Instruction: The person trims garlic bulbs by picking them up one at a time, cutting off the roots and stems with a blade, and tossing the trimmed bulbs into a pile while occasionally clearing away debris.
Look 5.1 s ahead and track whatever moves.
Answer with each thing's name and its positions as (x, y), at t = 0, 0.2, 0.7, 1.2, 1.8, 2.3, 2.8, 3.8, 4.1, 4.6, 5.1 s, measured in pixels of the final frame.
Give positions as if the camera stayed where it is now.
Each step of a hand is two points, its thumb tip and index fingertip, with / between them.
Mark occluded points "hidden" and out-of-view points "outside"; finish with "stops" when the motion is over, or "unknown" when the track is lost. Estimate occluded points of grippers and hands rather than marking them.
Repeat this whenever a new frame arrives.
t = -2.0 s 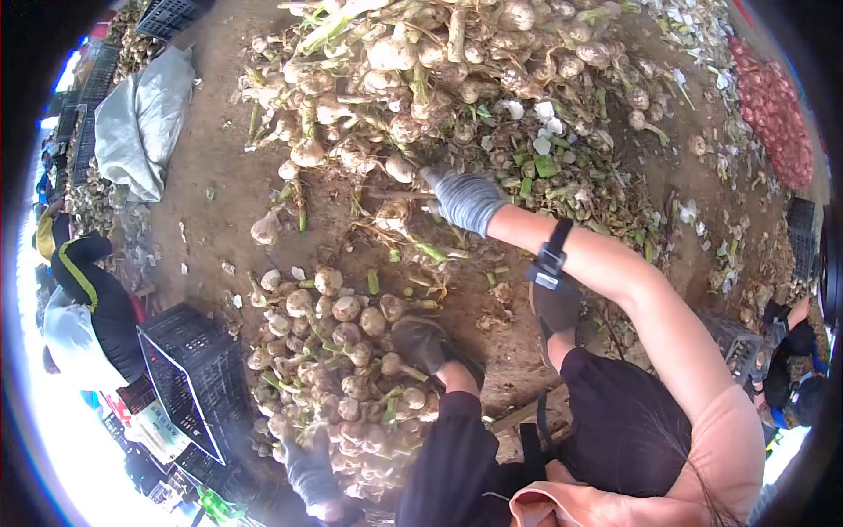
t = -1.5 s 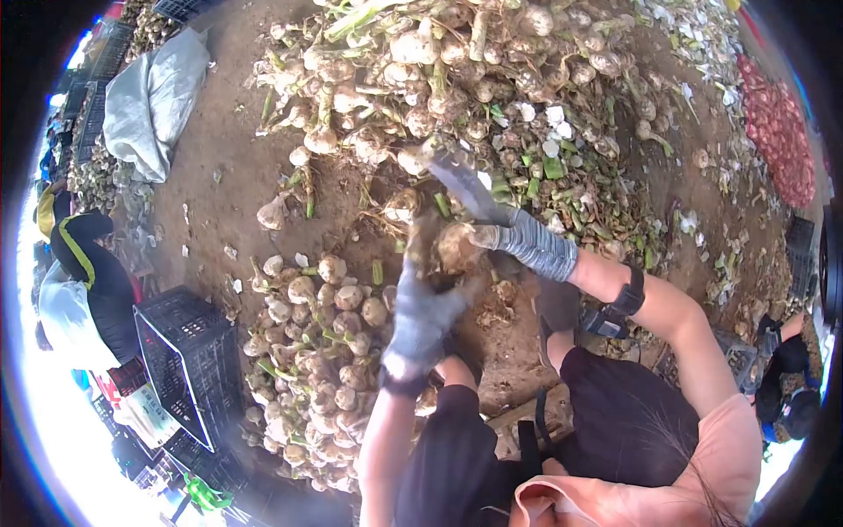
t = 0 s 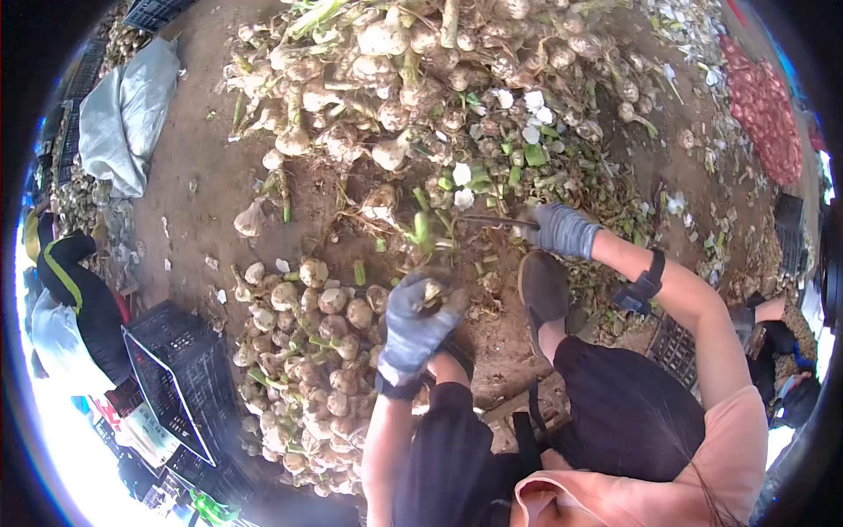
knife: (494, 221) (424, 229) (420, 223) (418, 219) (432, 274) (483, 222) (484, 231) (422, 165) (444, 237) (460, 239) (446, 222)
garlic bulb: (429, 290) (402, 336) hidden hidden hidden hidden hidden hidden hidden hidden hidden
garlic bulb: (379, 203) (379, 203) (379, 203) (380, 221) (416, 252) (435, 273) (459, 274) hidden hidden hidden hidden
garlic bulb: (389, 154) (389, 154) (389, 154) (389, 154) (389, 154) (389, 154) (389, 154) (402, 206) (407, 243) (427, 254) (458, 269)
left hand: (463, 296)/(450, 284) (381, 315)/(387, 308) (328, 358)/(331, 348) (335, 356)/(326, 329) (438, 280)/(429, 257) (428, 264)/(436, 243) (493, 282)/(476, 268) (423, 278)/(377, 231) (446, 250)/(419, 227) (449, 261)/(437, 246) (483, 283)/(472, 266)
right hand: (522, 231)/(527, 229) (443, 252)/(441, 249) (441, 239)/(442, 222) (427, 255)/(430, 230) (471, 255)/(458, 235) (525, 216)/(520, 200) (500, 238)/(509, 233) (426, 230)/(417, 187) (468, 233)/(460, 207) (492, 204)/(491, 209) (470, 228)/(470, 221)

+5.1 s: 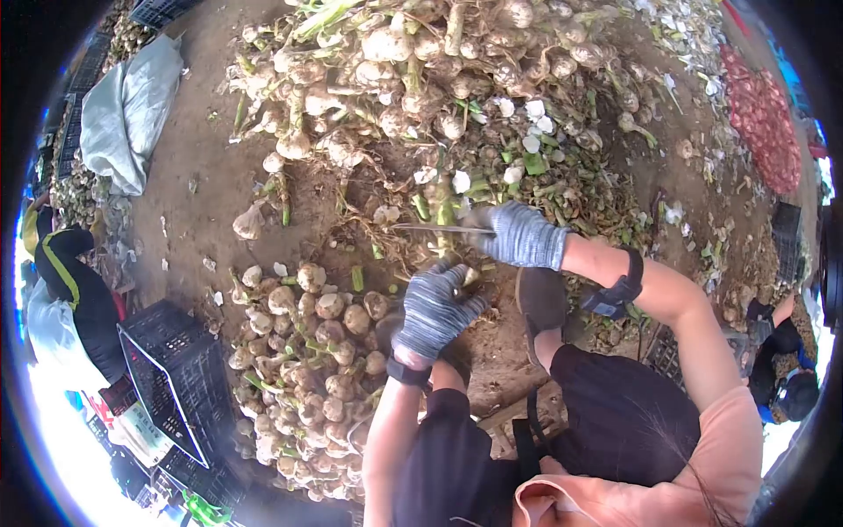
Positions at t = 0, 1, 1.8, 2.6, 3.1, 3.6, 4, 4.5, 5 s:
knife: (445, 229) (461, 83) (520, 118) (461, 265) (496, 272) (521, 227) (494, 238) (460, 160) (439, 221)
garlic bulb: hidden (399, 45) (448, 117) (453, 248) (481, 262) (472, 280) (477, 287) hidden hidden
garlic bulb: hidden hidden (430, 80) (503, 168) (503, 168) (503, 168) (503, 168) (508, 166) (457, 257)
left hand: (482, 291)/(471, 274) (382, 336)/(357, 305) (448, 252)/(433, 229) (458, 269)/(452, 257) (505, 286)/(493, 275) (496, 293)/(471, 260) (501, 296)/(489, 290) (297, 450)/(267, 432) (480, 268)/(446, 238)
right hand: (470, 236)/(470, 229) (465, 108)/(463, 100) (501, 168)/(500, 154) (503, 240)/(498, 228) (523, 245)/(504, 221) (545, 230)/(534, 213) (509, 247)/(514, 245) (481, 181)/(498, 147) (455, 250)/(458, 235)

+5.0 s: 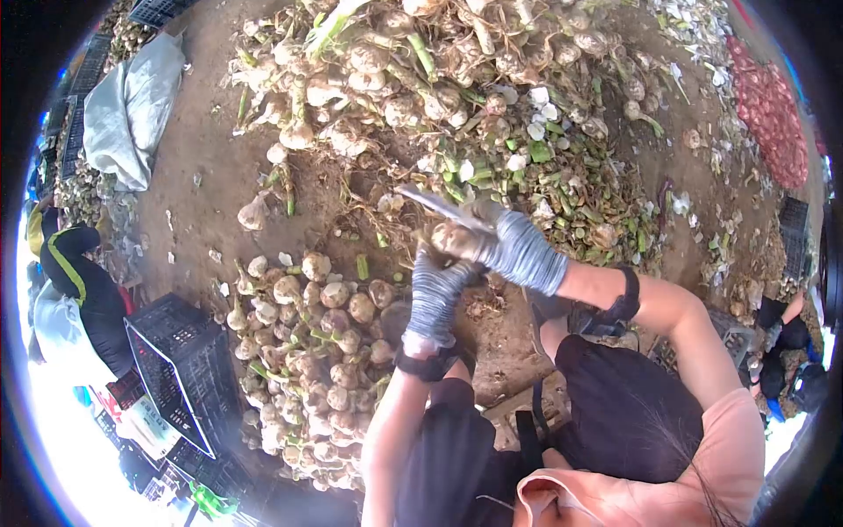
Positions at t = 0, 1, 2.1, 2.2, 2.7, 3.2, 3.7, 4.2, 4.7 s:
knife: (441, 208) (504, 230) (510, 160) (495, 198) (457, 260) (508, 215) (492, 224) (483, 124) (527, 109)
garlic bulb: (450, 240) (465, 261) hidden hidden hidden hidden hidden hidden hidden
garlic bulb: (494, 129) (494, 129) (475, 183) (456, 217) (449, 239) (450, 263) (473, 263) hidden hidden
small garlic bulb: (495, 104) (495, 104) (495, 104) (495, 104) (495, 104) (495, 104) (495, 104) (506, 105) (511, 143)
left hand: (482, 255)/(449, 225) (488, 280)/(469, 253) (412, 292)/(406, 269) (440, 246)/(453, 239) (472, 261)/(467, 236) (475, 267)/(454, 242) (491, 269)/(484, 257) (307, 442)/(295, 422) (475, 266)/(454, 216)
right hand: (457, 237)/(461, 222) (522, 234)/(517, 225) (496, 215)/(500, 185) (489, 245)/(488, 204) (497, 241)/(484, 220) (532, 217)/(534, 210) (504, 233)/(511, 231) (517, 123)/(502, 102) (536, 136)/(534, 120)

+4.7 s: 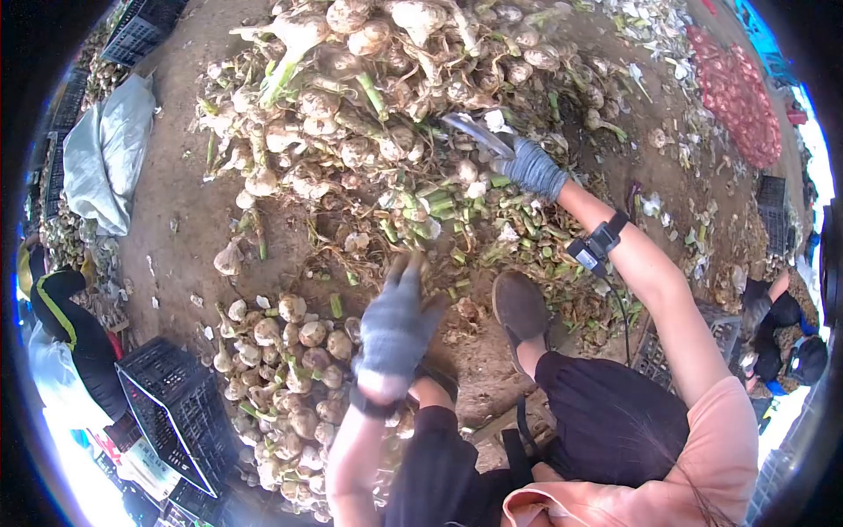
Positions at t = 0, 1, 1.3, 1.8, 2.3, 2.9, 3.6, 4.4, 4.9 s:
knife: (481, 136) (447, 250) (460, 247) (441, 222) (408, 163) (368, 163) (416, 262) (461, 214) (457, 240)
small garlic bulb: (468, 171) (438, 233) (440, 240) (426, 285) hidden hidden hidden hidden hidden
garlic bulb: hidden (400, 140) (400, 140) (400, 140) (400, 140) (378, 184) (383, 262) (416, 298) (438, 300)
left hand: (437, 300)/(412, 254) (446, 252)/(435, 236) (461, 263)/(446, 240) (402, 265)/(412, 271) (326, 377)/(317, 371) (364, 298)/(380, 276) (401, 275)/(380, 248) (371, 281)/(405, 260) (460, 301)/(446, 293)
right hand: (491, 162)/(489, 146) (490, 232)/(484, 218) (496, 228)/(492, 216) (460, 248)/(458, 237) (428, 177)/(432, 157) (366, 178)/(368, 174) (439, 247)/(433, 235) (485, 218)/(488, 209) (475, 245)/(485, 245)

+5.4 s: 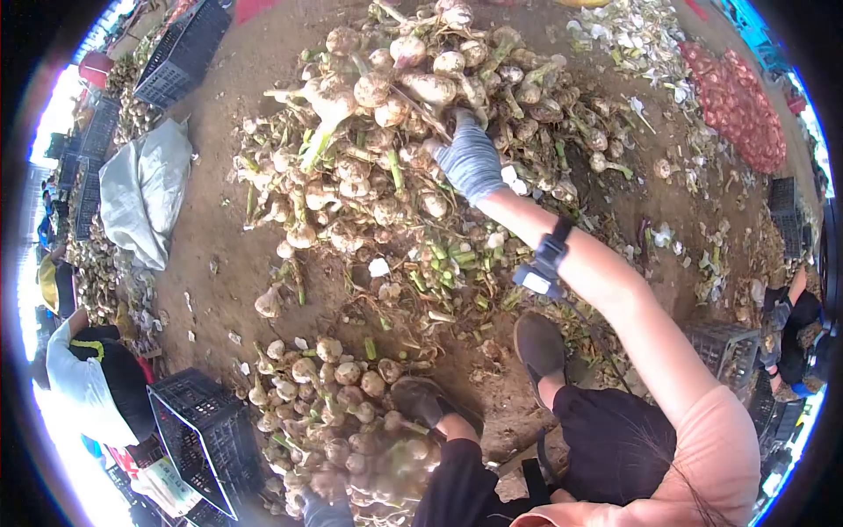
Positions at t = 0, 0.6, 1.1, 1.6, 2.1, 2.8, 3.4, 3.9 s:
knife: (428, 119) (461, 305) (433, 335) (510, 276) (510, 290) (491, 179) (434, 337) (482, 328)
large garlic bulb: (429, 90) (424, 305) (431, 314) (437, 330) (432, 348) hidden hidden hidden
garlic bulb: hidden hidden hidden hidden hidden (426, 196) (434, 314) (460, 324)
left hand: (341, 478)/(298, 467) (420, 315)/(442, 285) (432, 330)/(435, 307) (455, 339)/(441, 316) (456, 356)/(453, 351) (387, 353)/(380, 312) (447, 322)/(439, 304) (489, 339)/(480, 331)
right hand: (432, 140)/(449, 115) (469, 339)/(455, 310) (467, 309)/(458, 297) (534, 279)/(531, 269) (529, 293)/(533, 282) (478, 236)/(474, 222) (472, 311)/(465, 300) (500, 306)/(484, 291)

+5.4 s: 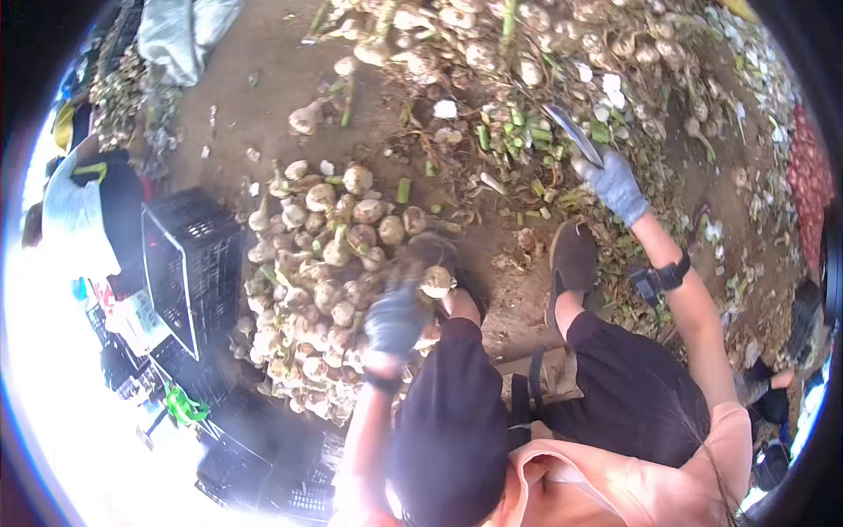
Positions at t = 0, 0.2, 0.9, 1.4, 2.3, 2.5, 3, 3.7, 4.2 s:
knife: (574, 136) (604, 165) (700, 258) (709, 315) (726, 321) (732, 287) (671, 101) (573, 139) (530, 178)
garlic bulb: hidden hidden hidden hidden hidden hidden outside (504, 125) (523, 155)
left hand: (426, 308)/(411, 267) (436, 295)/(420, 263) (265, 435)/(252, 424) (347, 446)/(323, 432) (362, 386)/(351, 366) (361, 376)/(342, 355) outside (536, 150)/(498, 97) (551, 182)/(550, 170)
right hand: (577, 159)/(577, 149) (601, 185)/(603, 179) (697, 295)/(702, 275) (698, 345)/(704, 330) (715, 349)/(722, 331) (721, 318)/(723, 298) (672, 137)/(672, 136) (593, 153)/(589, 140) (572, 173)/(575, 158)

